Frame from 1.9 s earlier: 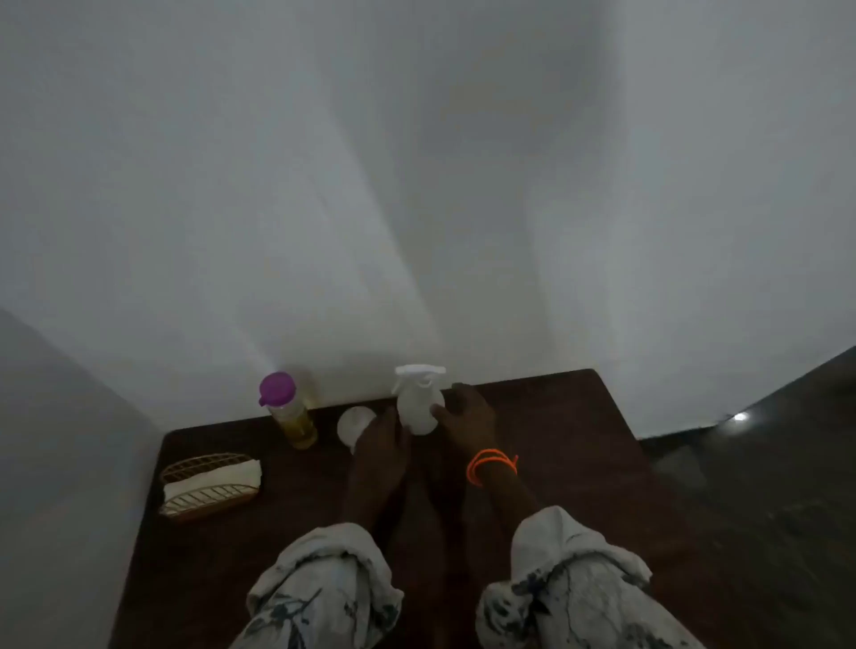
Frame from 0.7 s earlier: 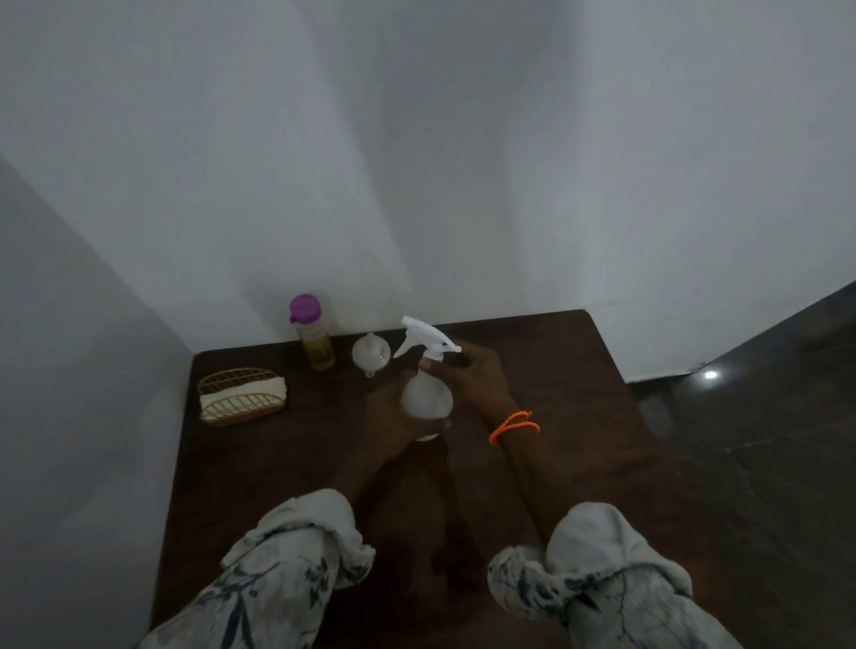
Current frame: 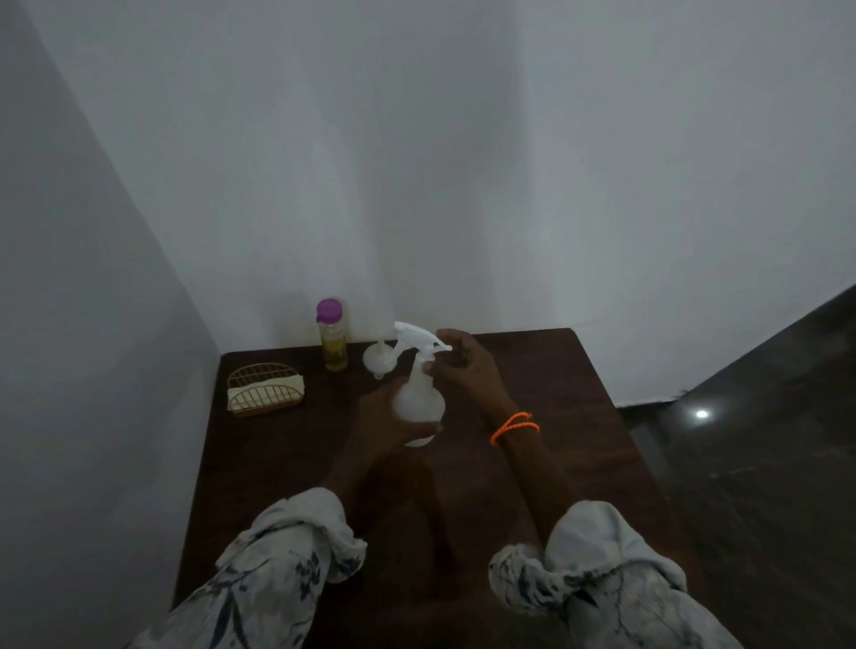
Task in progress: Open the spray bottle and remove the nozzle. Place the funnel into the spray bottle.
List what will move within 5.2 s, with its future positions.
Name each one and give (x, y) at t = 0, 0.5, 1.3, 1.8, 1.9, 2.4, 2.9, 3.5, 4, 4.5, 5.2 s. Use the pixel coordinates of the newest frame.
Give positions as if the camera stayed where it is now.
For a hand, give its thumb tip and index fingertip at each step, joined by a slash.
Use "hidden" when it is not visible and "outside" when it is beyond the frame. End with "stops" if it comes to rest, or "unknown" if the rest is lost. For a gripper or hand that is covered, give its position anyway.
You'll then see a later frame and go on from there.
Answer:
translucent white spray bottle body: (419, 404) (420, 405) (417, 403) (415, 403) (414, 404) (413, 406) (406, 407) (395, 415) (378, 422) (386, 450) (386, 456)
white spray nozzle with tube: (421, 340) (424, 340) (421, 339) (417, 337) (419, 337) (416, 340) (416, 309) (449, 212) (433, 299) (416, 411) (415, 435)
left hand: (443, 428)/(412, 380) (443, 430)/(408, 379) (439, 431)/(403, 378) (437, 431)/(401, 378) (438, 430)/(402, 377) (435, 434)/(398, 379) (430, 434)/(390, 381) (419, 444)/(388, 393) (404, 447)/(370, 399) (403, 478)/(376, 428) (352, 426)/(342, 417)
right hand: (430, 371)/(442, 342) (419, 375)/(430, 338) (417, 373)/(425, 335) (421, 372)/(422, 337) (428, 372)/(421, 336) (410, 373)/(417, 337) (414, 345)/(422, 320) (442, 251)/(457, 219) (438, 328)/(449, 299) (424, 424)/(431, 409) (419, 422)/(437, 436)

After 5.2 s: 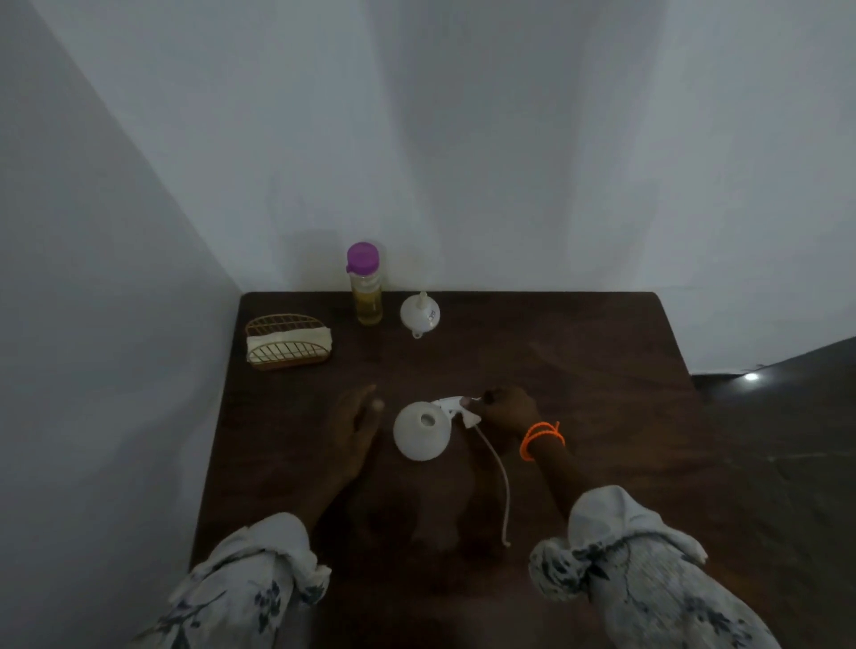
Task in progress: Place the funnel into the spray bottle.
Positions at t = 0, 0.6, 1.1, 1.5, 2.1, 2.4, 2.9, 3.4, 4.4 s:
white plastic funnel: (420, 312) (419, 307) (422, 307) (434, 300) (440, 348) (431, 368) (429, 398) (430, 413) (428, 408)
left hand: (385, 402)/(373, 385) (412, 331)/(410, 323) (421, 317)/(410, 312) (427, 314)/(414, 294) (412, 359)/(420, 338) (410, 391)/(409, 367) (390, 390)/(389, 371) (395, 406)/(394, 388) (390, 402)/(389, 384)
right hand: (463, 397)/(481, 413) (447, 314)/(446, 309) (437, 304)/(438, 309) (454, 301)/(448, 302) (457, 319)/(458, 343) (455, 360)/(457, 368) (458, 403)/(457, 409) (459, 426)/(458, 429) (456, 423)/(456, 426)

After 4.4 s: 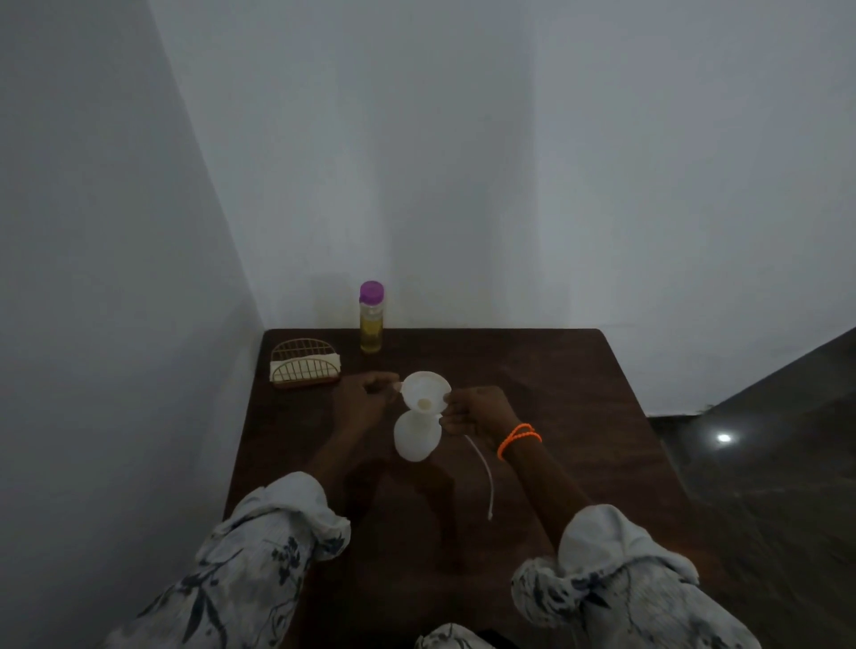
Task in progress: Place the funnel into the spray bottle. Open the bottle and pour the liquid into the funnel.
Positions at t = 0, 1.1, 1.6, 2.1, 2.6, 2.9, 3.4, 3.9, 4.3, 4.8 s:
clear bottle of yellow liquid: (372, 325) (372, 325) (372, 325) (373, 320) (383, 319) (410, 297) (451, 289) (465, 286) stops
purple bottle cap: (372, 292) (372, 292) (372, 292) (372, 288) (379, 277) (407, 248) (455, 222) (489, 207) (476, 204) (475, 208)
left hand: (397, 388)/(396, 376) (382, 378)/(377, 371) (365, 323)/(361, 318) (382, 307)/(369, 288) (392, 298)/(380, 286) (420, 270)/(404, 252) (452, 224)/(456, 210) (492, 209)/(500, 187) (504, 221)/(482, 183) (500, 211)/(490, 183)
right hand: (446, 401)/(446, 407) (437, 364)/(445, 384) (398, 335)/(405, 325) (383, 325)/(390, 306) (387, 322)/(395, 297) (400, 296)/(413, 272) (449, 282)/(450, 258) (474, 274)/(464, 248) (460, 270)/(458, 244) (459, 277)/(461, 252)

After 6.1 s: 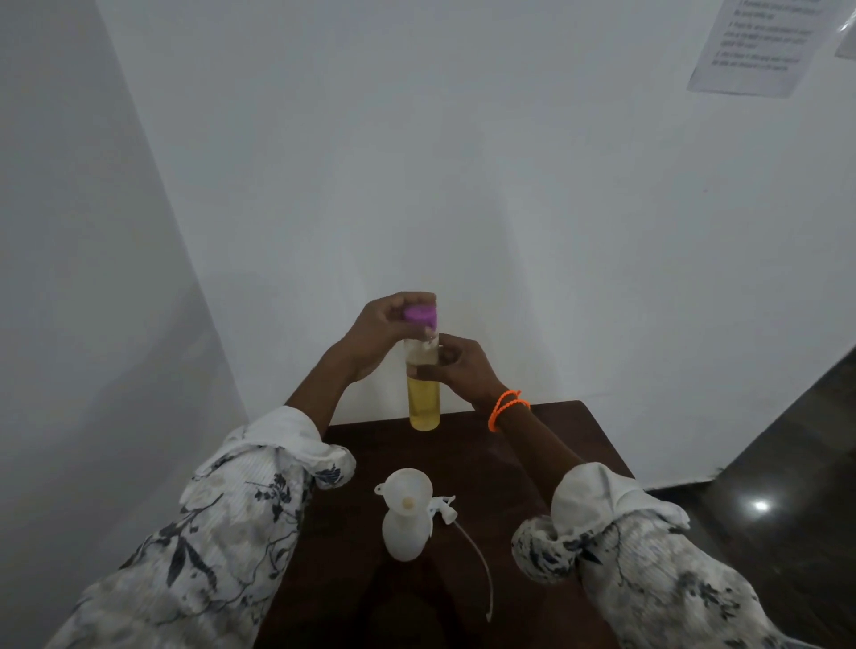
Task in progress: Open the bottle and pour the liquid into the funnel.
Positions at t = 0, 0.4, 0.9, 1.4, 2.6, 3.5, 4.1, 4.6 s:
clear bottle of yellow liquid: (423, 377) (418, 379) (416, 381) (432, 393) (459, 465) (471, 454) stops
purple bottle cap: (420, 314) (417, 319) (405, 314) (370, 354) (366, 517) stops
left hand: (431, 336)/(431, 302) (425, 338)/(431, 302) (426, 327)/(416, 301) (375, 338)/(381, 339) (382, 490)/(377, 500) stops
right hand: (414, 373)/(419, 350) (409, 376)/(416, 355) (402, 377)/(408, 355) (421, 407)/(424, 373) (451, 486)/(450, 452) (466, 477)/(452, 441) (464, 472)/(452, 438) (460, 471)/(450, 436)

